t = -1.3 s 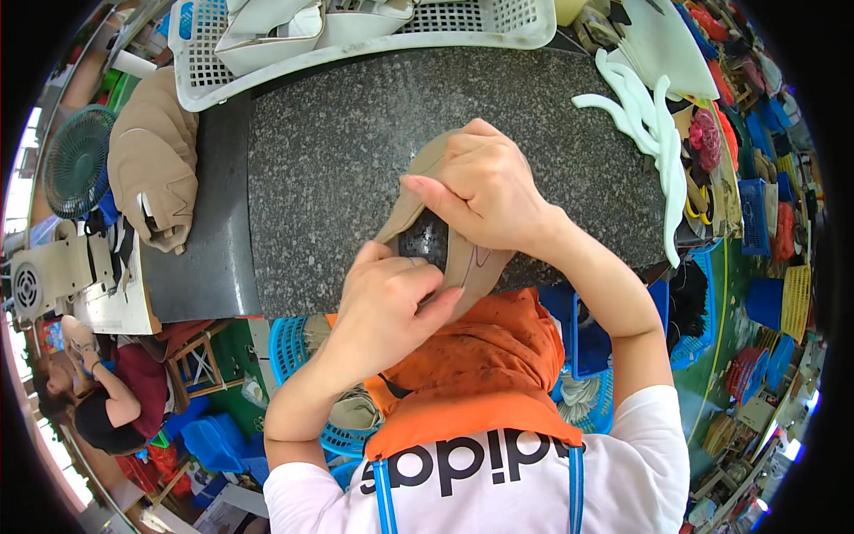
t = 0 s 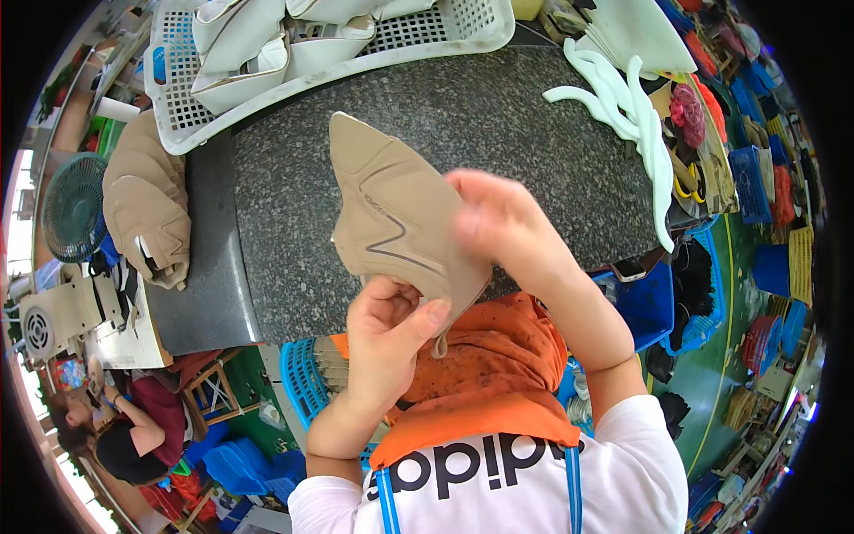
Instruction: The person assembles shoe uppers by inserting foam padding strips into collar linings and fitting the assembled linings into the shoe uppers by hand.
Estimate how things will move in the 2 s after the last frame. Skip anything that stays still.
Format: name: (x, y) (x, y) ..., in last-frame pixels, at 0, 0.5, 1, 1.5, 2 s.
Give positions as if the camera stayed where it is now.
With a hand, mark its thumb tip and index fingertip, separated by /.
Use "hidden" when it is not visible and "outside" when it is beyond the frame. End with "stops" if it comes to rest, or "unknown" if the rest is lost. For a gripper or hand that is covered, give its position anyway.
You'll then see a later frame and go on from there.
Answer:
beige shoe upper: (404, 224) (438, 206) (400, 230) (324, 219) (163, 218)
left hand: (439, 302)/(431, 272) (386, 328)/(366, 303) (393, 285)/(399, 230) (267, 260)/(274, 234) (125, 242)/(132, 235)
right hand: (441, 216)/(423, 210) (495, 153)/(460, 149) (511, 215)/(520, 171) (424, 332)/(393, 296) (421, 291)/(415, 278)

